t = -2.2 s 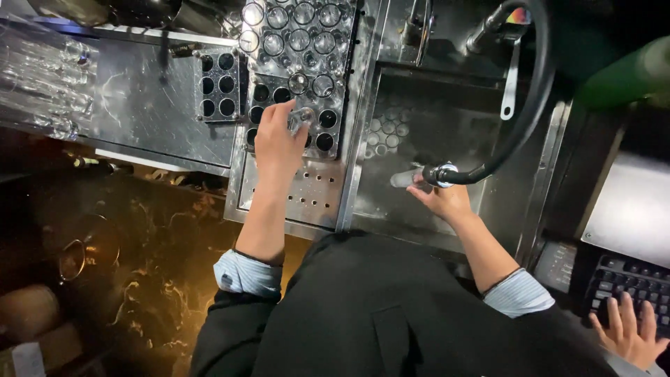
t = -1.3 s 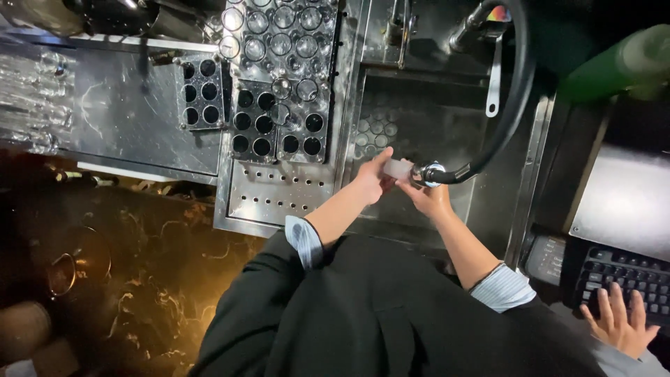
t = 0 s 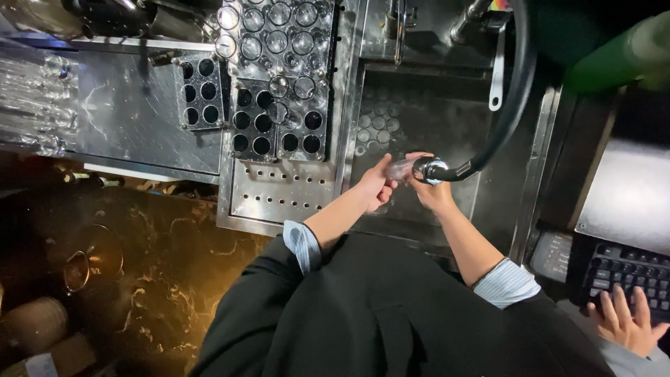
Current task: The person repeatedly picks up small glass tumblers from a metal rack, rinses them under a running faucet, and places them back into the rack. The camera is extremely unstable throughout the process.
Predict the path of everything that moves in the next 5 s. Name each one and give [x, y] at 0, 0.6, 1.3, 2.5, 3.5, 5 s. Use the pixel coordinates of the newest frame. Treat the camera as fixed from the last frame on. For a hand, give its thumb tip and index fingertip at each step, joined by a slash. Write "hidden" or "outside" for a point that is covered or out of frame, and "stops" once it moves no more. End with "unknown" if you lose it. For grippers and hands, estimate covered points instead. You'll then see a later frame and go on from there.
small clear glass tumbler: [400, 169] [397, 169] [402, 171] [386, 152] [335, 137] [303, 119]
left hand: [389, 155]/[396, 174] [386, 158]/[392, 170] [405, 178]/[404, 162] [394, 157]/[376, 141] [316, 127]/[345, 126] [365, 148]/[376, 165]
right hand: [399, 176]/[410, 163] [395, 182]/[403, 178] [432, 157]/[440, 153] [429, 157]/[423, 140] [412, 150]/[416, 137] [405, 175]/[413, 170]

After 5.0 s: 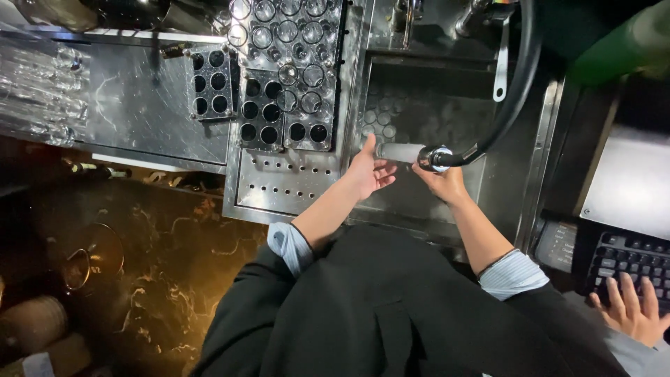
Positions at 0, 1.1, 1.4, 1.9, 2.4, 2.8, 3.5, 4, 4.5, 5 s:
small clear glass tumbler: [400, 153] [402, 162] [403, 160] [405, 162] [405, 163] stops
left hand: [373, 136]/[382, 155] [396, 150]/[400, 163] [394, 150]/[399, 153] [399, 152]/[403, 166] [396, 158]/[398, 157] [404, 153]/[403, 175] [395, 155]/[398, 173] [397, 158]/[397, 154] [402, 154]/[404, 168] [396, 156]/[400, 172]
right hand: [412, 164]/[420, 159] [407, 157]/[420, 146] [405, 157]/[418, 144] [402, 158]/[419, 144] [400, 159]/[414, 146] [405, 157]/[419, 145] [408, 156]/[422, 142] [401, 162]/[413, 146] [404, 165]/[421, 139] [401, 165]/[416, 147]

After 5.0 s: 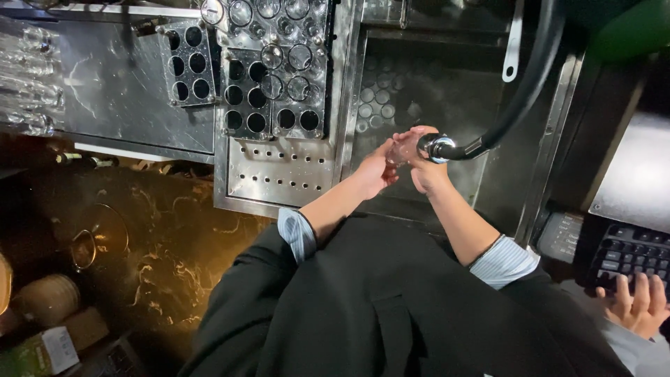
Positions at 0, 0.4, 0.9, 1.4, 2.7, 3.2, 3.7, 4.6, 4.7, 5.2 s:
small clear glass tumbler: [399, 151] [390, 145] [392, 130] [351, 106] [286, 130] [275, 118] stops
left hand: [393, 139]/[397, 157] [394, 142]/[390, 134] [393, 137]/[391, 111] [358, 119]/[343, 93] [265, 131]/[302, 124] [309, 131]/[336, 148] [385, 138]/[387, 152] [391, 146]/[393, 146] [389, 146]/[394, 155] [387, 143]/[390, 161]
right hand: [398, 150]/[415, 130] [399, 147]/[413, 131] [430, 132]/[444, 114] [435, 128]/[431, 110] [412, 164]/[416, 152] [410, 155]/[418, 153] [410, 148]/[405, 152] [401, 151]/[430, 128] [401, 151]/[426, 128] [394, 155]/[413, 128]

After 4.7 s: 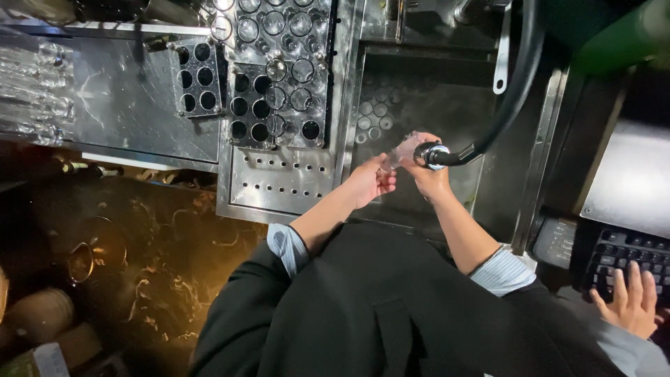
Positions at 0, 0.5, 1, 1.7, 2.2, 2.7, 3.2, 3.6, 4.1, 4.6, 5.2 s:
small clear glass tumbler: [399, 156] [393, 163] [392, 162] [396, 162] [399, 158] [397, 161] [388, 150] [359, 149] [336, 163] [329, 176] [315, 141]
left hand: [386, 156]/[391, 164] [384, 152]/[387, 170] [383, 153]/[385, 170] [384, 154]/[387, 169] [401, 164]/[393, 155] [387, 168]/[390, 158] [381, 152]/[381, 132] [351, 148]/[348, 125] [314, 143]/[322, 122] [322, 177]/[340, 154] [313, 161]/[307, 137]
right hand: [398, 159]/[421, 138] [391, 163]/[409, 138] [390, 164]/[405, 139] [398, 161]/[408, 139] [422, 145]/[424, 135] [408, 151]/[415, 140] [404, 169]/[416, 128] [415, 138]/[419, 113] [397, 155]/[391, 143] [398, 149]/[400, 153] [403, 180]/[399, 185]

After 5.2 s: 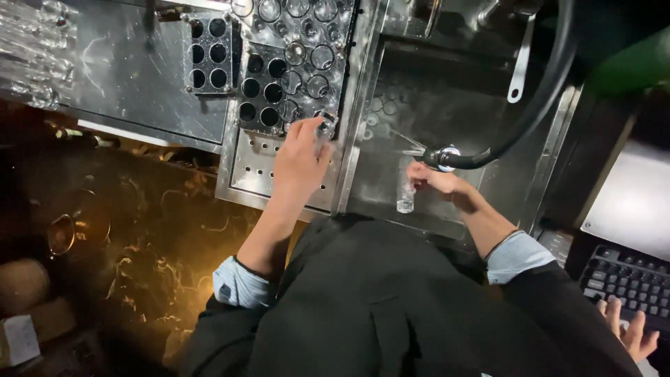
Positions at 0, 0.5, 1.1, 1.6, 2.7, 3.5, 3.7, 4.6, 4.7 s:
small clear glass tumbler: [326, 127] [319, 117] [313, 116] stops
small clear glass tumbler: [406, 188] [407, 152] [416, 156] [410, 156] [403, 158] stops
left hand: [323, 145]/[320, 120] [322, 130]/[321, 105] [406, 171]/[421, 138] [410, 156]/[412, 151] [392, 152]/[395, 157] [398, 147]/[397, 161] [398, 149]/[394, 151] [396, 146]/[401, 152] [388, 147]/[396, 147]
right hand: [408, 177]/[403, 182] [412, 158]/[415, 156] [426, 161]/[429, 160] [418, 160]/[423, 164] [405, 161]/[417, 143] [405, 164]/[417, 141] [406, 163]/[421, 136] [398, 168]/[406, 148] [397, 169]/[406, 146]

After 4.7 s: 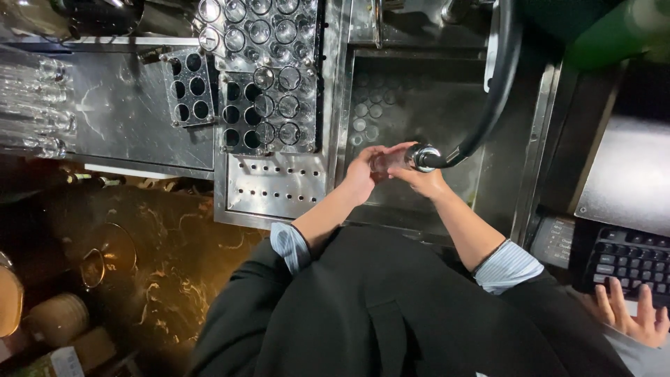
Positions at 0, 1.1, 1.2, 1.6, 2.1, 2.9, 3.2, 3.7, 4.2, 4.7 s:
left hand: [374, 151]/[382, 150] [385, 157]/[386, 151] [389, 158]/[387, 150] [404, 159]/[399, 140] [382, 154]/[378, 140] [382, 161]/[385, 161] [385, 155]/[380, 159] [385, 154]/[384, 155] [384, 152]/[386, 158] [388, 145]/[390, 153]
right hand: [382, 173]/[389, 149] [391, 164]/[397, 145] [395, 160]/[404, 139] [413, 151]/[419, 138] [400, 157]/[406, 139] [391, 165]/[402, 141] [389, 166]/[399, 143] [391, 165]/[400, 142] [394, 166]/[400, 144] [396, 166]/[398, 150]

